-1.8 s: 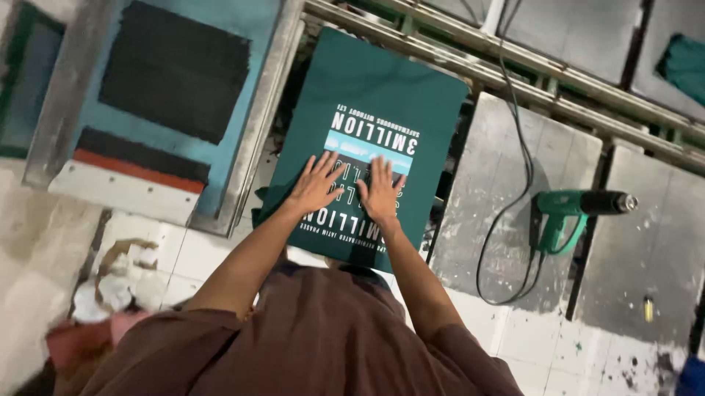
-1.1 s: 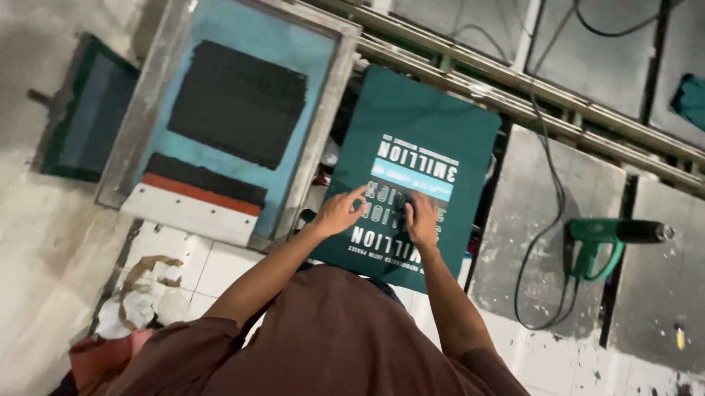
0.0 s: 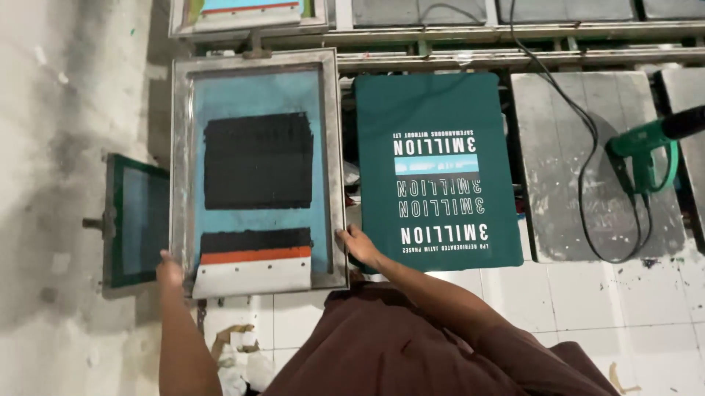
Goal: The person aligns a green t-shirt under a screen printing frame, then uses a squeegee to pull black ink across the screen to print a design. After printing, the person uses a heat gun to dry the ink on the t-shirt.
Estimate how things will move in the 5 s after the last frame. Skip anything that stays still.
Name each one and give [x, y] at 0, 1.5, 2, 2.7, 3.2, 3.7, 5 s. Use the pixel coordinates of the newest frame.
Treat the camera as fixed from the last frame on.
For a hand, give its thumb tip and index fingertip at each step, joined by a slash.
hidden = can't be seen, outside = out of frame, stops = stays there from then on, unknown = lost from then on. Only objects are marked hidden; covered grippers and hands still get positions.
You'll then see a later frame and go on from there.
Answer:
metal screen printing frame with blue mesh: [259, 171] [421, 163] [448, 181] [438, 177] [432, 173] stops
aluminium squeegee with orange blade: [253, 272] [424, 276] [461, 286] [450, 277] [442, 273] stops
left hand: [160, 245]/[172, 256] [321, 247]/[320, 254] [364, 262]/[361, 273] [371, 254]/[368, 259] [360, 257]/[356, 262] [362, 255]/[357, 253] [361, 255]/[360, 254]
right hand: [338, 229]/[342, 235] [524, 228]/[511, 239] [558, 233]/[546, 250] [542, 224]/[528, 234] [535, 222]/[526, 228] [534, 219]/[529, 218] [527, 220]/[524, 212]

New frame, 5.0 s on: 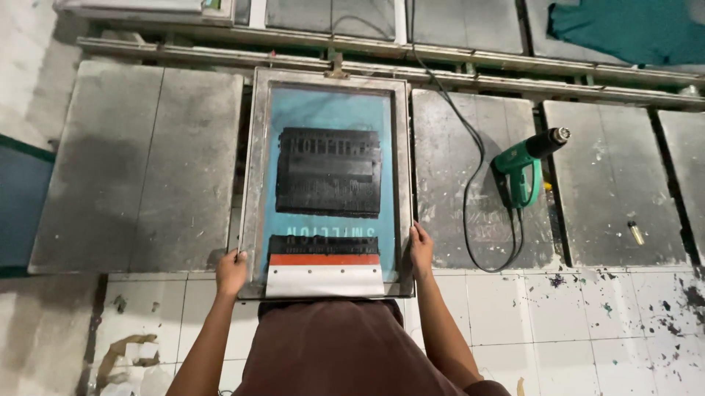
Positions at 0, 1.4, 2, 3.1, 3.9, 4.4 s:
aluminium squeegee with orange blade: [325, 276] [329, 267] [328, 258] [328, 259] [329, 239] [329, 233]
left hand: [244, 253]/[246, 252] [287, 283]/[290, 275] [291, 271]/[293, 260] [282, 256]/[284, 254] [281, 241]/[285, 232] [284, 237]/[285, 229]
right hand: [412, 226]/[412, 219] [408, 219]/[409, 205] [396, 140]/[403, 152] [378, 261]/[372, 255] [379, 240]/[373, 237] [376, 237]/[371, 231]

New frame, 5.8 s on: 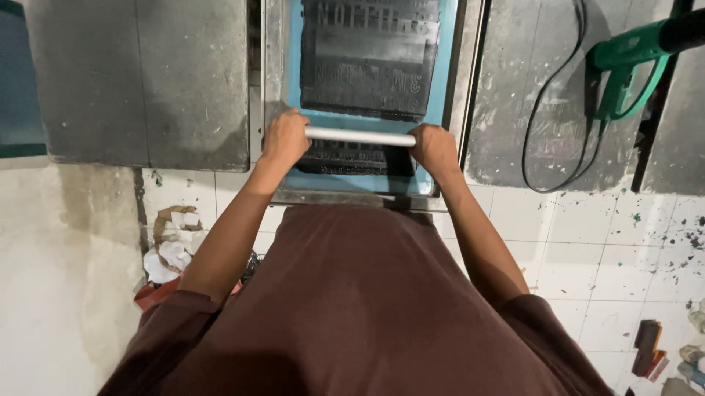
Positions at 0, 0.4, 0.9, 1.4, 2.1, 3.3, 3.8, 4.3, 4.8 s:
aluminium squeegee with orange blade: [360, 137] [359, 151] [358, 174] [359, 154] [360, 148] [359, 151] [359, 141] [356, 175] [360, 151]
left hand: [304, 139]/[307, 131] [307, 153]/[309, 146] [302, 172]/[307, 168] [305, 160]/[307, 147] [307, 151]/[307, 140] [303, 155]/[305, 142] [307, 145]/[307, 134] [301, 168]/[307, 159] [305, 153]/[306, 140]
right hand: [416, 144]/[409, 140] [412, 155]/[406, 150] [411, 179]/[405, 173] [414, 161]/[409, 152] [415, 158]/[410, 146] [415, 164]/[412, 150] [415, 147]/[408, 143] [411, 177]/[403, 174] [412, 158]/[408, 150]

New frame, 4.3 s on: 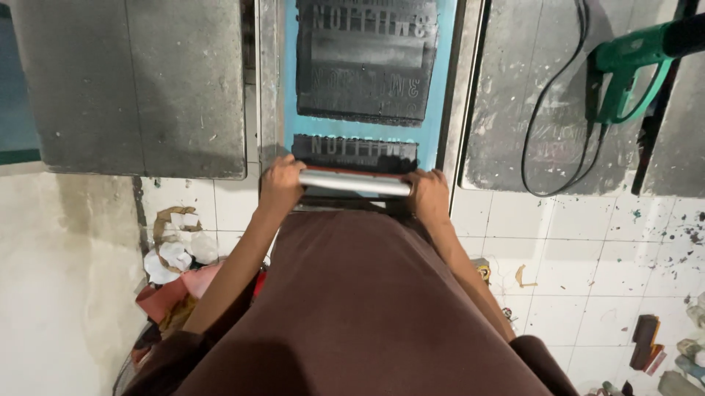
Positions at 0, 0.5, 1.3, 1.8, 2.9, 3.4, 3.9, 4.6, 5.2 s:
aluminium squeegee with orange blade: [355, 183] [358, 159] [356, 183] [357, 157] [358, 158] [355, 187] [354, 154] [351, 180] [354, 185]
left hand: [299, 176]/[305, 167] [303, 162]/[304, 149] [301, 174]/[301, 173] [302, 162]/[303, 147] [307, 158]/[305, 150] [297, 181]/[301, 179] [302, 160]/[300, 147] [300, 173]/[303, 166] [295, 181]/[302, 174]
right hand: [410, 183]/[402, 181] [411, 166]/[406, 157] [413, 183]/[404, 182] [415, 162]/[406, 151] [411, 168]/[407, 157] [411, 186]/[404, 183] [412, 163]/[408, 150] [408, 186]/[404, 174] [407, 184]/[404, 179]

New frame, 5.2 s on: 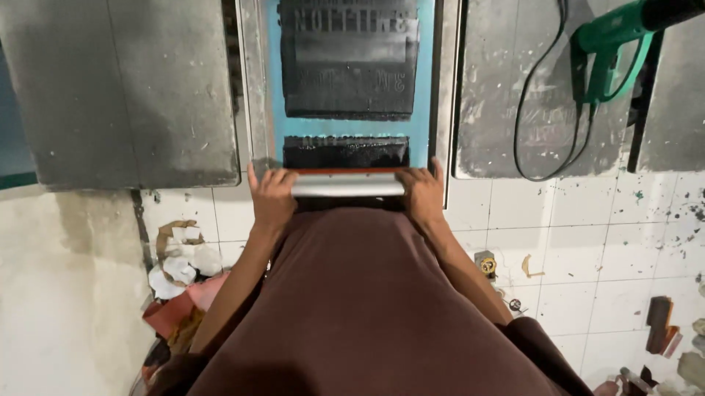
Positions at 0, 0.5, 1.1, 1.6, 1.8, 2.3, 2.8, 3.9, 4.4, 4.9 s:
aluminium squeegee with orange blade: [347, 184] [345, 162] [345, 150] [347, 183] [346, 170] [348, 158] [348, 178] [351, 150] [349, 184] [346, 143]
left hand: [288, 183]/[295, 176] [294, 170]/[292, 155] [293, 155]/[293, 143] [292, 181]/[295, 177] [294, 177]/[294, 164] [294, 167]/[294, 156] [292, 182]/[294, 174] [296, 157]/[295, 148] [292, 188]/[294, 182] [289, 148]/[291, 140]
right hand: [400, 179]/[396, 175] [402, 164]/[396, 156] [403, 151]/[394, 145] [402, 190]/[395, 177] [406, 175]/[398, 164] [403, 160]/[395, 154] [405, 178]/[397, 171] [405, 153]/[398, 144] [401, 185]/[395, 181] [403, 147]/[398, 141]

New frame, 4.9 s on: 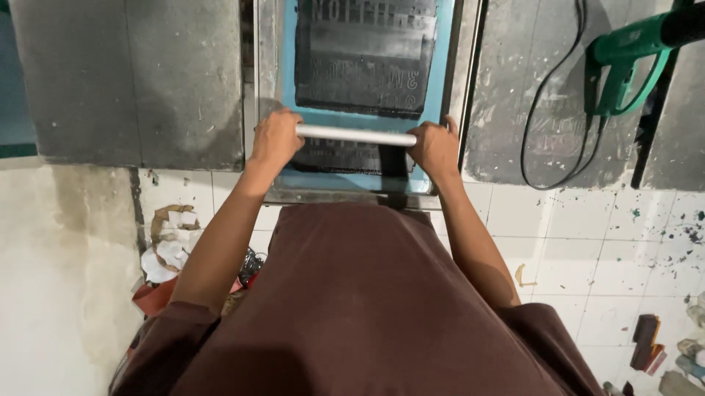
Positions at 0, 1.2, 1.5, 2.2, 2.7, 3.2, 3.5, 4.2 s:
metal screen printing frame with blue mesh: [361, 66] [361, 66] [361, 66] [361, 66] [361, 66] [365, 66] [365, 69] [304, 74]
aluminium squeegee with orange blade: [356, 136] [357, 136] [355, 148] [353, 184] [353, 193] [354, 191] [355, 195] [307, 210]
left hand: [298, 137]/[301, 129] [300, 138]/[300, 126] [299, 153]/[300, 143] [300, 196]/[303, 172] [319, 218]/[309, 188] [250, 181]/[255, 181] [249, 186]/[255, 187] [183, 191]/[212, 207]
right hand: [412, 144]/[408, 138] [411, 142]/[404, 136] [407, 154]/[403, 148] [391, 209]/[401, 178] [390, 226]/[402, 188] [461, 186]/[450, 190] [464, 182]/[448, 193] [419, 194]/[410, 215]

